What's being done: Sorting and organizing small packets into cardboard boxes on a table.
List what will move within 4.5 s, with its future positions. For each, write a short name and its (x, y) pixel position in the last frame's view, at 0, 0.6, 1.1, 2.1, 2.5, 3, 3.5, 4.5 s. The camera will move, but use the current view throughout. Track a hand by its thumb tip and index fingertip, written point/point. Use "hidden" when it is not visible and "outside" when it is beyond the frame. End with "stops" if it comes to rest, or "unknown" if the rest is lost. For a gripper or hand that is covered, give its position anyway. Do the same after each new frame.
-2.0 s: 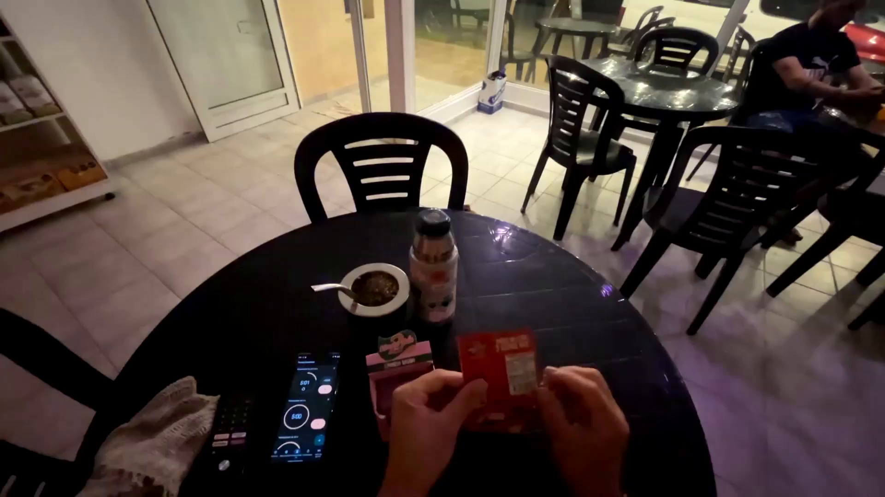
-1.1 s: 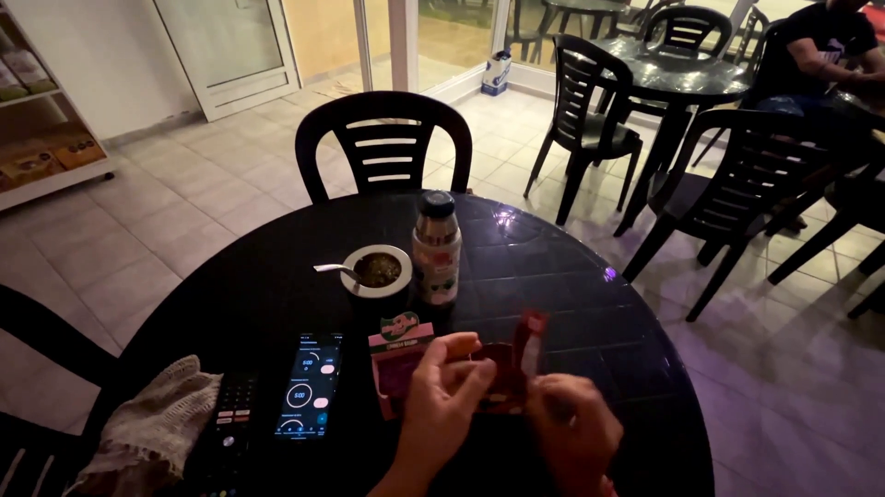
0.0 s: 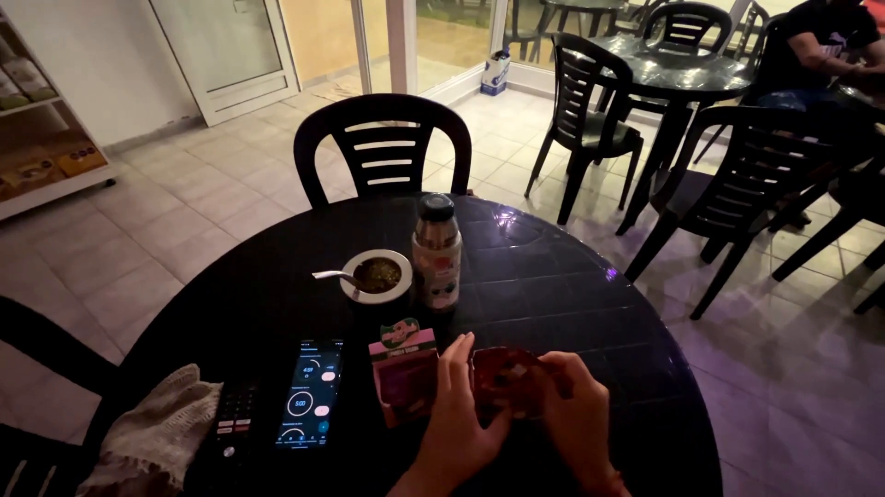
red packet: (519, 376) (531, 369) (506, 384) (499, 384) hidden hidden hidden hidden
red cardboard box: (503, 385) (507, 384) (499, 390) (494, 388) (494, 390) (496, 392) (505, 396) (552, 337)
left hand: (514, 416)/(474, 335) (512, 417)/(471, 346) (520, 418)/(488, 374) (509, 422)/(481, 355) (515, 427)/(486, 356) (515, 428)/(486, 356) (518, 434)/(488, 358) (387, 418)/(387, 392)
right hand: (537, 373)/(541, 360) (548, 369)/(549, 359) (528, 385)/(530, 375) (506, 406)/(507, 397) (496, 424)/(488, 420) (496, 412)/(503, 417) (507, 432)/(511, 359) (566, 356)/(592, 315)

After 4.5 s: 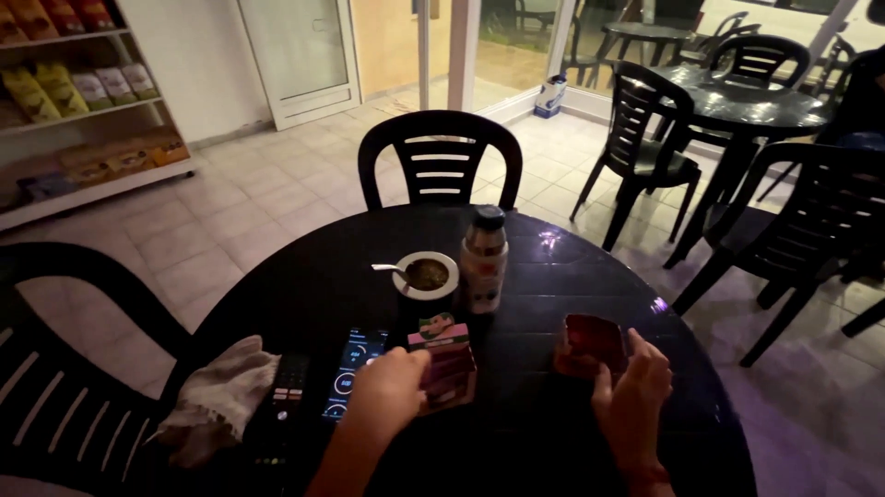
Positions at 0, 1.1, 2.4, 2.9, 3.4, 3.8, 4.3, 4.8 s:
pink cardboard display box: (445, 367) (477, 380) (481, 390) (481, 391) (480, 390) (481, 390) (483, 390) (480, 374)
left hand: (427, 403)/(428, 380) (472, 357)/(459, 334) (476, 348)/(480, 343) (473, 359)/(484, 346) (479, 362)/(486, 348) (478, 362)/(468, 359) (477, 373)/(471, 345) (478, 386)/(468, 328)
right hand: (602, 372)/(632, 333) (491, 409)/(502, 361) (482, 425)/(500, 373) (482, 426)/(494, 385) (483, 426)/(488, 375) (484, 422)/(481, 389) (486, 422)/(480, 391) (511, 395)/(512, 385)

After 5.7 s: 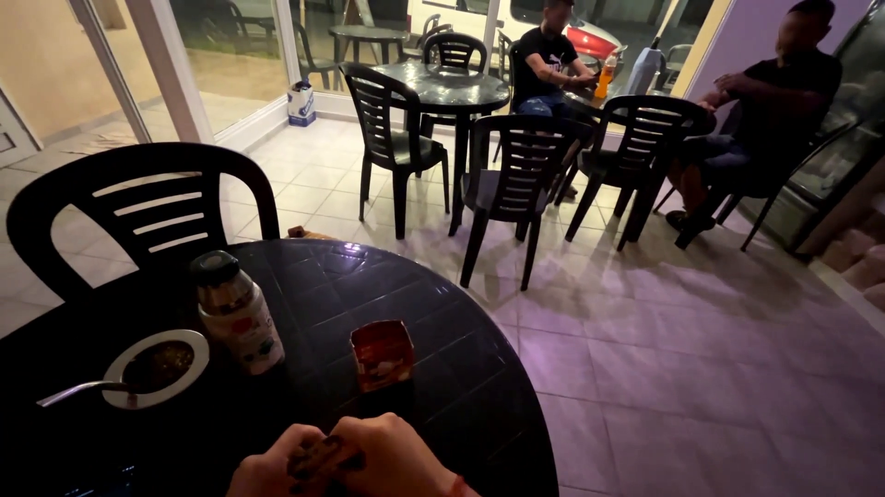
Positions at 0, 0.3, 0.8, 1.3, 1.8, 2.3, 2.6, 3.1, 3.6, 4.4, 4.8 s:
pink cardboard display box: (321, 465) (318, 472) (243, 489) (218, 494) (228, 454) (233, 445) (229, 447) (203, 435) stops
pink packet with green logo: hidden hidden hidden hidden hidden hidden hidden (235, 452) (277, 451) (299, 428) (312, 438)
left hand: (330, 482)/(326, 439) (330, 487)/(324, 448) (271, 438)/(256, 445) (219, 439)/(237, 436) (180, 440)/(168, 410) (246, 462)/(246, 443) (234, 465)/(241, 450) (206, 433)/(205, 435) (257, 429)/(249, 434) (298, 449)/(274, 426) (308, 462)/(297, 447)
right hand: (333, 472)/(329, 452) (334, 474)/(324, 455) (322, 449)/(322, 420) outside/(272, 440) (286, 463)/(280, 400) (284, 470)/(282, 414) (289, 464)/(281, 433) (280, 460)/(283, 427) (306, 459)/(301, 473) (315, 440)/(317, 454) (320, 430)/(313, 445)

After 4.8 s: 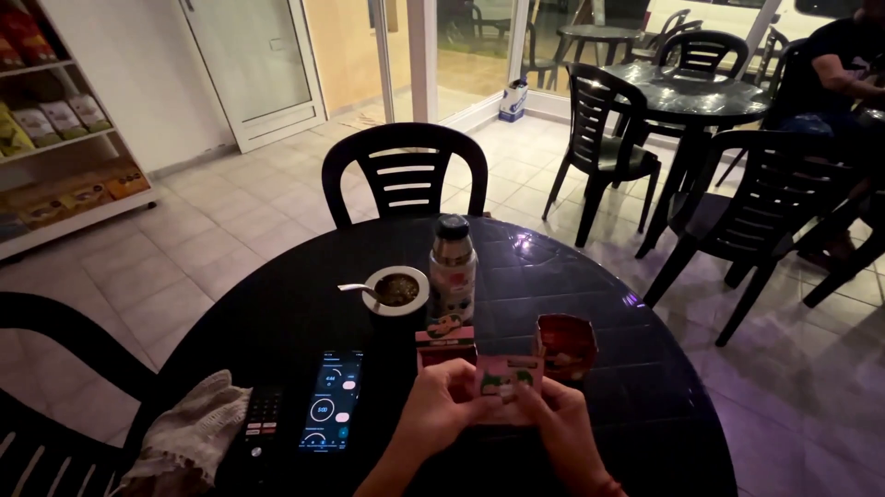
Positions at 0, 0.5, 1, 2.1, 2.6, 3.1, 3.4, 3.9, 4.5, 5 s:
pink packet with green logo: (507, 388) (499, 399) (497, 408) (484, 379) stops
left hand: (503, 406)/(495, 389) (481, 370)/(482, 396) (482, 380)/(489, 389) (458, 350)/(471, 365) stops
right hand: (515, 385)/(504, 395) (529, 380)/(499, 390) (535, 377)/(516, 404) (515, 406)/(503, 414) stops

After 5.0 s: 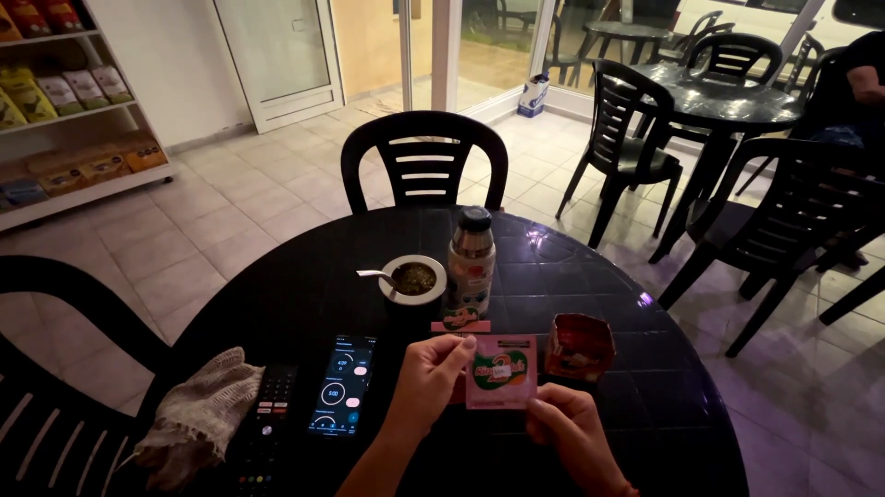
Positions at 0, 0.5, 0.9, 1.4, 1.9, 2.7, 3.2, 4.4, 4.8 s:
left hand: (473, 341)/(487, 352) (470, 340)/(484, 350) (472, 341)/(485, 350) (516, 368)/(492, 348) (517, 385)/(517, 373) (508, 401)/(507, 366) (504, 399)/(506, 363) stops
right hand: (533, 399)/(519, 406) (530, 398)/(519, 407) (534, 394)/(531, 405) (510, 415)/(516, 430) (516, 415)/(527, 401) (536, 392)/(525, 393) stops

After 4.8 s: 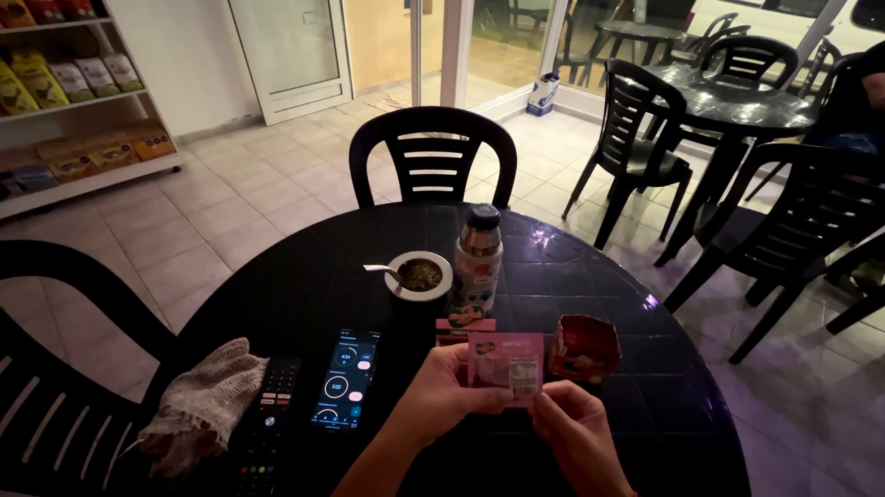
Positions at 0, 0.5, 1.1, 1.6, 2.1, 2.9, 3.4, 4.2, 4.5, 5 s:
pink packet with green logo: (505, 369) (505, 369) (505, 369) (504, 370) (505, 369) (504, 367) (506, 378) (503, 456) stops
left hand: (510, 397)/(514, 364) (510, 399)/(514, 366) (509, 397)/(513, 364) (511, 399)/(516, 363) (510, 398)/(514, 364) (511, 384)/(479, 347) (505, 397)/(503, 390) (455, 366)/(455, 361) (452, 373)/(455, 360) (452, 364)/(456, 357)
right hand: (542, 393)/(529, 394) (542, 394)/(530, 394) (543, 394)/(530, 394) (542, 394)/(528, 394) (542, 396)/(530, 395) (535, 395)/(533, 395) (510, 412)/(514, 401) (516, 462)/(516, 446) (518, 451)/(524, 439) (517, 433)/(523, 428)

